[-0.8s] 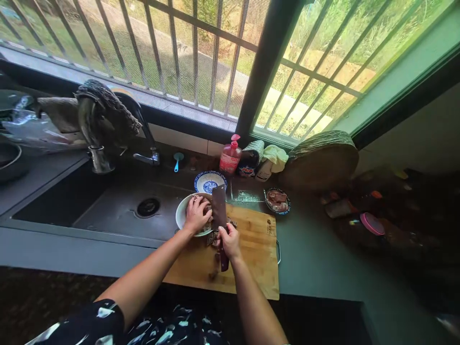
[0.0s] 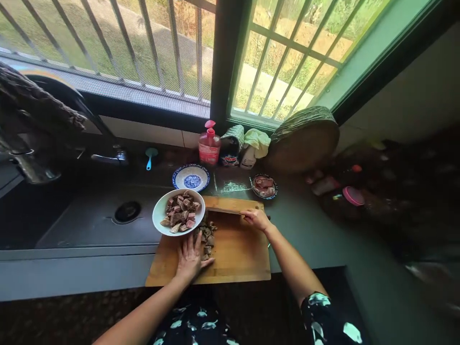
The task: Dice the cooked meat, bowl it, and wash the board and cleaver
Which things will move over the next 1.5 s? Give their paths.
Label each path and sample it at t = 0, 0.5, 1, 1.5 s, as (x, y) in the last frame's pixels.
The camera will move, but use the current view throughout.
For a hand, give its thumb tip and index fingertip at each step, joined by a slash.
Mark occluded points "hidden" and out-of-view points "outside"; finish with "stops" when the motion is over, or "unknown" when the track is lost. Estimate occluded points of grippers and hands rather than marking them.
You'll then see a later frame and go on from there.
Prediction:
cleaver with dark wooden handle: (227, 213) (226, 219) (249, 222) (229, 238)
left hand: (211, 258)/(200, 234) (214, 252)/(203, 225) (219, 253)/(217, 222) (226, 240)/(226, 214)
right hand: (245, 218)/(240, 213) (247, 222)/(239, 220) (259, 236)/(255, 232) (231, 253)/(231, 252)

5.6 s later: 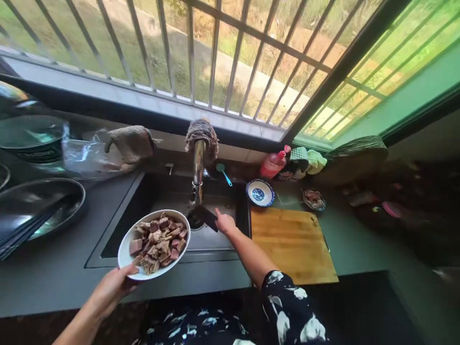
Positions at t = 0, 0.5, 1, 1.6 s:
cleaver with dark wooden handle: (207, 218) (200, 198) (188, 207) (174, 219)
white bowl: hidden (111, 274) (89, 288) (82, 298)
pile of diced cooked meat: hidden (117, 269) (97, 282) (88, 292)
right hand: (215, 224)/(216, 211) (201, 199)/(200, 194) unknown

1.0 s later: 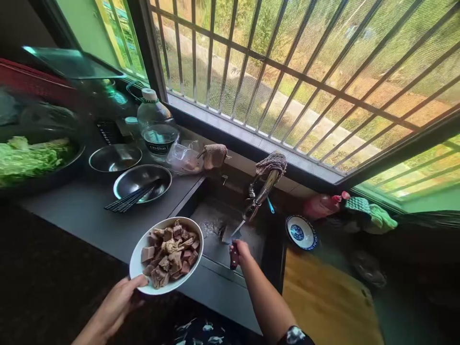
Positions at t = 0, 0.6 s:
cleaver with dark wooden handle: (235, 217) (221, 224)

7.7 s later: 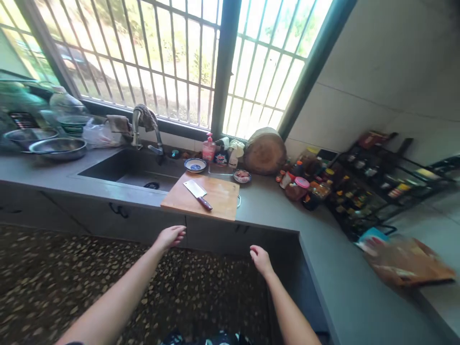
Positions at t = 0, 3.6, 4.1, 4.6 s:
cleaver with dark wooden handle: (197, 192) (142, 168) stops
right hand: (251, 251)/(249, 248) (144, 168)/(146, 167) (148, 171)/(149, 170) (151, 168)/(151, 168)

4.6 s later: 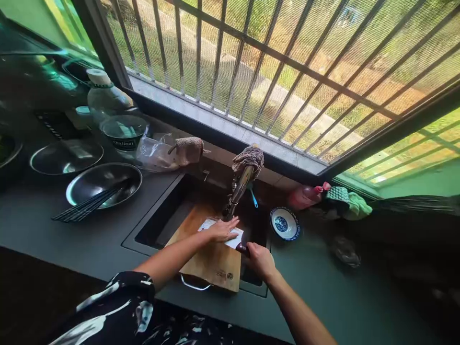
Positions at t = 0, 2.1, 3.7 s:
cleaver with dark wooden handle: (224, 234) (219, 231) (271, 252)
right hand: (249, 255)/(247, 250) (228, 251)/(228, 250) (272, 268)/(269, 259)

